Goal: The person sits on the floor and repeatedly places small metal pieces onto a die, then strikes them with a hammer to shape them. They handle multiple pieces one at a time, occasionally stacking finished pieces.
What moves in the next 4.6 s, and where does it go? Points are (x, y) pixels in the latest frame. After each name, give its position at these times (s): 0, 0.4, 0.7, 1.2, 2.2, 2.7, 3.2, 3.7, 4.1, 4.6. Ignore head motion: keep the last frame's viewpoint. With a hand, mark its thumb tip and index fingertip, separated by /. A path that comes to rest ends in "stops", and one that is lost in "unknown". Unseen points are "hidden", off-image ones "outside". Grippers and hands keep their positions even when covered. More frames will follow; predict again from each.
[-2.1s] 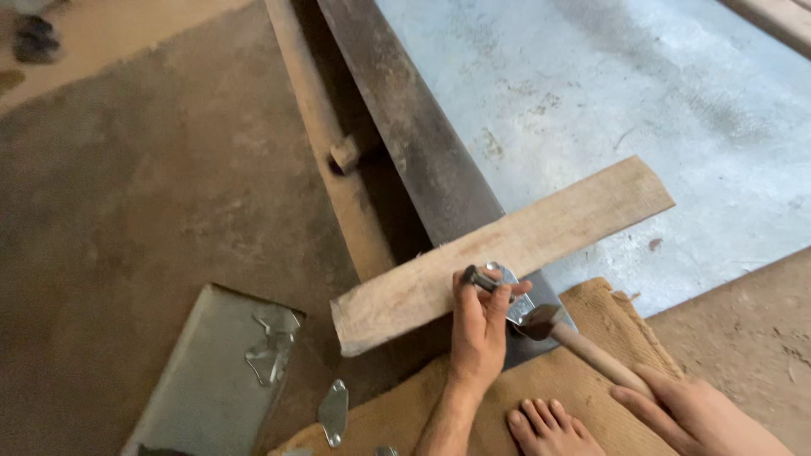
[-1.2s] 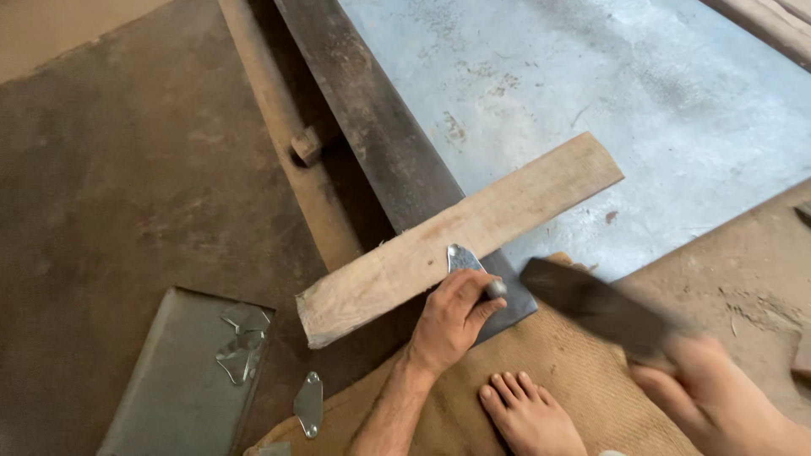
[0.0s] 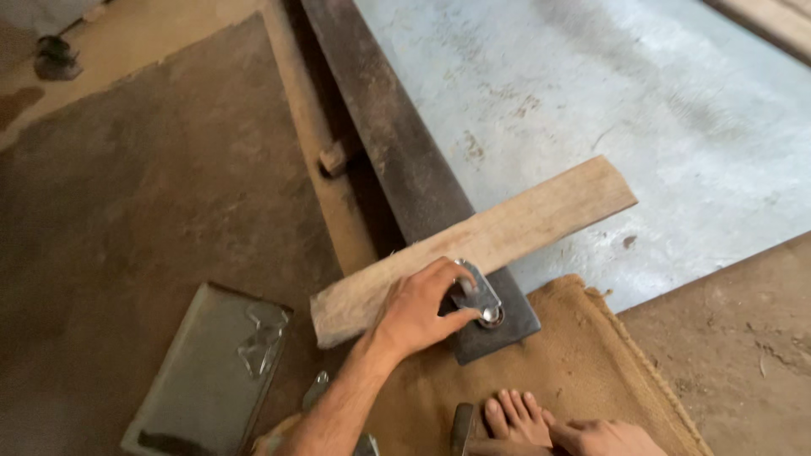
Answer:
wooden-handled hammer: (504, 447) outside outside outside outside outside outside outside stops
dark steel punch: (461, 286) (359, 324) (278, 454) outside outside stops
oval sheet-metal plate: (478, 293) (395, 304) (314, 426) (309, 406) stops
oval sheet-metal plate: hidden hidden hidden hidden (213, 350) (211, 352) (219, 345) (302, 424) (409, 427) (420, 452)
oval sheet-metal plate: hidden hidden hidden hidden (215, 350) (213, 351) (222, 344) (312, 421) (419, 422) (427, 445)
left hand: (464, 305)/(462, 287) (356, 341)/(346, 334) (270, 447)/(272, 450) outside (217, 344)/(186, 352) (200, 351)/(178, 343) (213, 351)/(214, 346) (289, 434)/(296, 431) (394, 453)/(383, 438) (400, 446)/(405, 415)
right hand: (560, 451)/(547, 430) (478, 440)/(466, 396) outside outside outside outside outside outside/(365, 446) outside/(429, 424) outside/(426, 448)

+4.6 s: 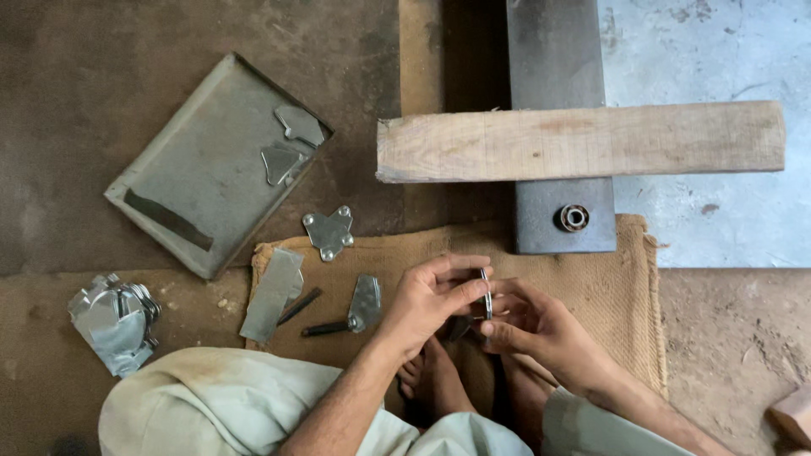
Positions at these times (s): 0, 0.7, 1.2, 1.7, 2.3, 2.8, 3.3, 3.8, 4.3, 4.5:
dark steel punch: (327, 328) (327, 328) (327, 328) (327, 328) (327, 328) (337, 322) (462, 244) (508, 191) (495, 187) (492, 185)
oval sheet-metal plate: (488, 298) (485, 305) (491, 276) (484, 272) (492, 293) (665, 210) (638, 190) (621, 176) (586, 185) (585, 185)
oval sheet-metal plate: (485, 295) (482, 303) (450, 283) (411, 267) stops
left hand: (481, 285)/(486, 263) (476, 285)/(480, 269) (439, 263)/(440, 248) (438, 255)/(428, 234) (483, 288)/(476, 268) (350, 351)/(353, 320) (534, 270)/(508, 247) (610, 175)/(597, 180) (576, 181)/(560, 181) (574, 182)/(561, 180)
right hand: (493, 332)/(483, 297) (488, 327)/(477, 301) (494, 305)/(490, 278) (488, 300)/(484, 268) (499, 313)/(494, 271) (648, 240)/(661, 221) (638, 211)/(644, 197) (630, 193)/(620, 175) (593, 201)/(604, 194) (592, 201)/(604, 193)

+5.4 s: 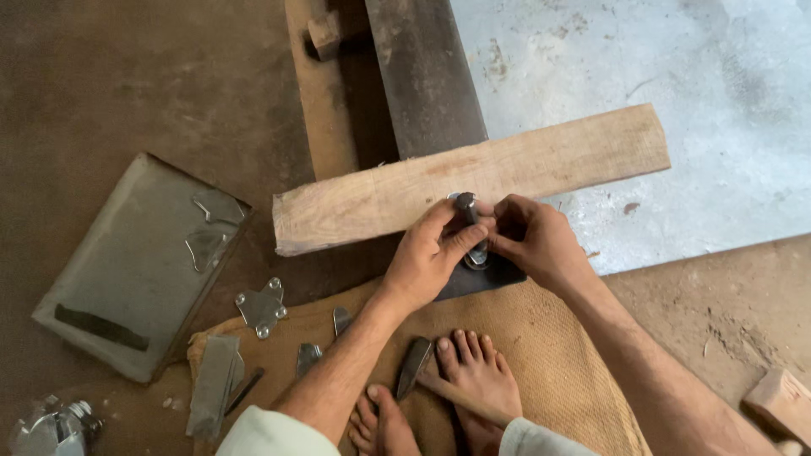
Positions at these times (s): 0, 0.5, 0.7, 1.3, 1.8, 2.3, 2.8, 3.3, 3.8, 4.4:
wooden-handled hammer: (456, 395) (480, 401) (575, 382) (733, 225) (745, 317) (622, 288) (526, 282) (520, 300) (576, 285) (506, 317)
dark steel punch: (470, 213) (470, 231) (471, 227) (456, 216) (468, 235) (457, 219) (435, 200) (433, 204) (446, 222) (439, 210)
oval sheet-metal plate: (473, 241) (455, 219) (453, 217) (446, 231) (447, 218) (453, 231) (450, 243) (447, 243) (447, 233) (450, 242)
left hand: (479, 226)/(484, 211) (479, 250)/(484, 235) (483, 251)/(484, 236) (472, 242)/(470, 227) (479, 254)/(477, 234) (471, 244)/(471, 225) (443, 213)/(452, 192) (447, 221)/(453, 203) (464, 246)/(462, 231) (446, 220)/(452, 209)
right hand: (487, 241)/(496, 232) (530, 452)/(530, 430) (475, 387)/(474, 356) (445, 365)/(440, 332) (455, 371)/(449, 337) (620, 344)/(626, 363) (552, 350)/(577, 357) (538, 355)/(561, 360) (582, 347)/(596, 360) (511, 359)/(535, 358)

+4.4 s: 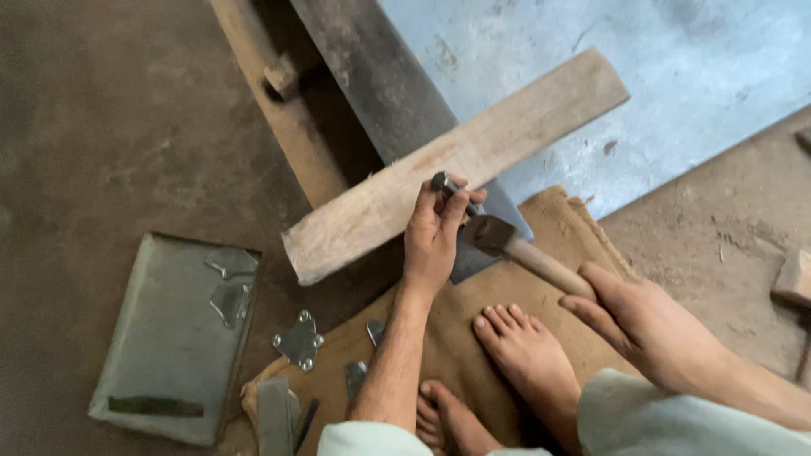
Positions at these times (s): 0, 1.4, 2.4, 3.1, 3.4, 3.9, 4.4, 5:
wooden-handled hammer: (542, 265) (513, 350) (513, 350) (513, 350) (513, 350) (593, 296) (597, 168) (798, 133)
dark steel punch: (451, 190) (445, 259) (432, 213) (468, 180) (477, 191) (496, 203) (481, 191) (474, 197)
oval sheet-metal plate: (470, 215) (497, 243) (474, 201) (486, 212) (474, 199) (466, 196) (469, 203) (468, 206)
left hand: (461, 196)/(462, 186) (490, 242)/(480, 242) (463, 199)/(443, 207) (475, 185)/(478, 176) (498, 202)/(489, 191) (508, 217)/(505, 192) (498, 205)/(492, 191) (495, 212)/(490, 202)
right hand: (558, 302)/(580, 296) (513, 256)/(505, 247) (491, 215)/(489, 201) (499, 215)/(499, 205) (537, 287)/(539, 263) (633, 334)/(639, 322) (637, 227)/(642, 260) (701, 265)/(694, 281)

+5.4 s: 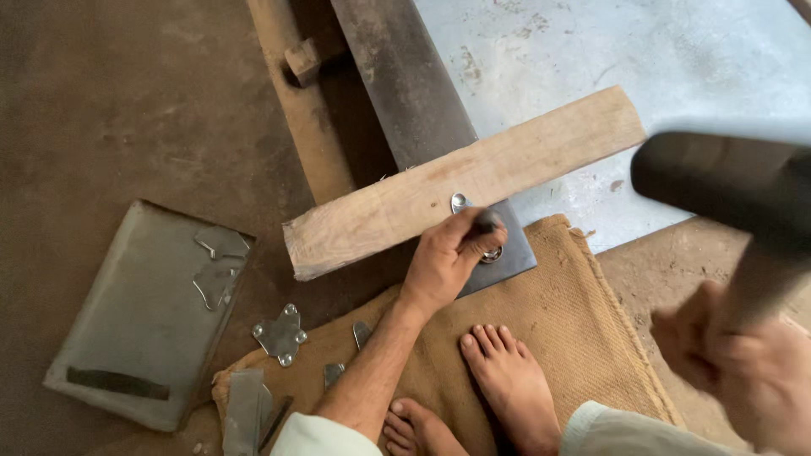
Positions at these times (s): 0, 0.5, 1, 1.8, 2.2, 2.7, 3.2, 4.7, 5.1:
wooden-handled hammer: (763, 266) (591, 259) (567, 302) (592, 280) (778, 290) (565, 283) (552, 290) (507, 387) (479, 386)
dark steel punch: (487, 224) (475, 216) (456, 206) (455, 209) (478, 218) (490, 244) (466, 206) (477, 228) (312, 280)
oval sheet-metal plate: (473, 227) (472, 226) (475, 235) (480, 234) (473, 226) (468, 215) (476, 238) (487, 238) (352, 271)
left hand: (501, 239)/(495, 225) (488, 228)/(484, 218) (465, 209)/(466, 201) (468, 214)/(468, 202) (495, 235)/(495, 217) (502, 246)/(500, 224) (477, 209)/(477, 198) (471, 226)/(476, 218) (339, 284)/(330, 278)
right hand: (678, 320)/(671, 344) (653, 322)/(656, 341) (602, 343)/(606, 352) (611, 341)/(625, 362) (480, 338)/(499, 347) (632, 346)/(634, 358) (597, 334)/(607, 360) (545, 418)/(539, 410) (382, 388)/(363, 400)

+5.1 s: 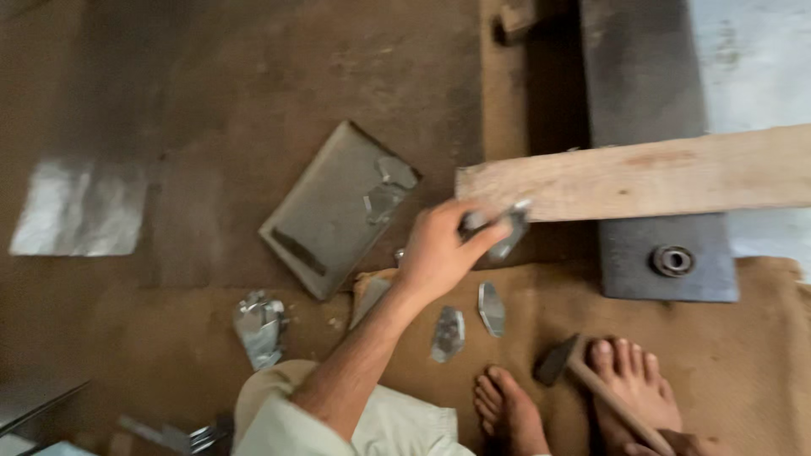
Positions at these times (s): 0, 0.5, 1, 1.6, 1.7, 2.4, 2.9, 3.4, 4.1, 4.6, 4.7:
wooden-handled hammer: (601, 390) (580, 400) (581, 381) (621, 390) stops
dark steel punch: (473, 224) (365, 275) (475, 302) (544, 312) (556, 317) (598, 318) (670, 253) (617, 220) (602, 224) (610, 223) (614, 207)
oval sheet-metal plate: (509, 231) (396, 276) (424, 268) stops
oval sheet-metal plate: (492, 309) (492, 309) (491, 308) (586, 314) (598, 333) (621, 308) (766, 274) (689, 224) (662, 233) stops
left hand: (496, 236)/(488, 228) (389, 269)/(381, 267) (491, 305)/(467, 289) (597, 331)/(577, 287) (600, 335)/(597, 294) (626, 329)/(622, 276) (687, 286)/(682, 237) (661, 230)/(639, 219) (646, 234)/(621, 239) (654, 218)/(625, 214) (657, 211)/(645, 207)
right hand: (491, 349)/(468, 352) (484, 358)/(462, 363) (565, 386)/(586, 374) (586, 359)/(588, 315) (598, 376)/(594, 326) (614, 354)/(627, 304) (748, 295)/(764, 280) (706, 251)/(707, 226) (674, 259)/(680, 241) (672, 262)/(687, 252) (672, 263)/(684, 253)

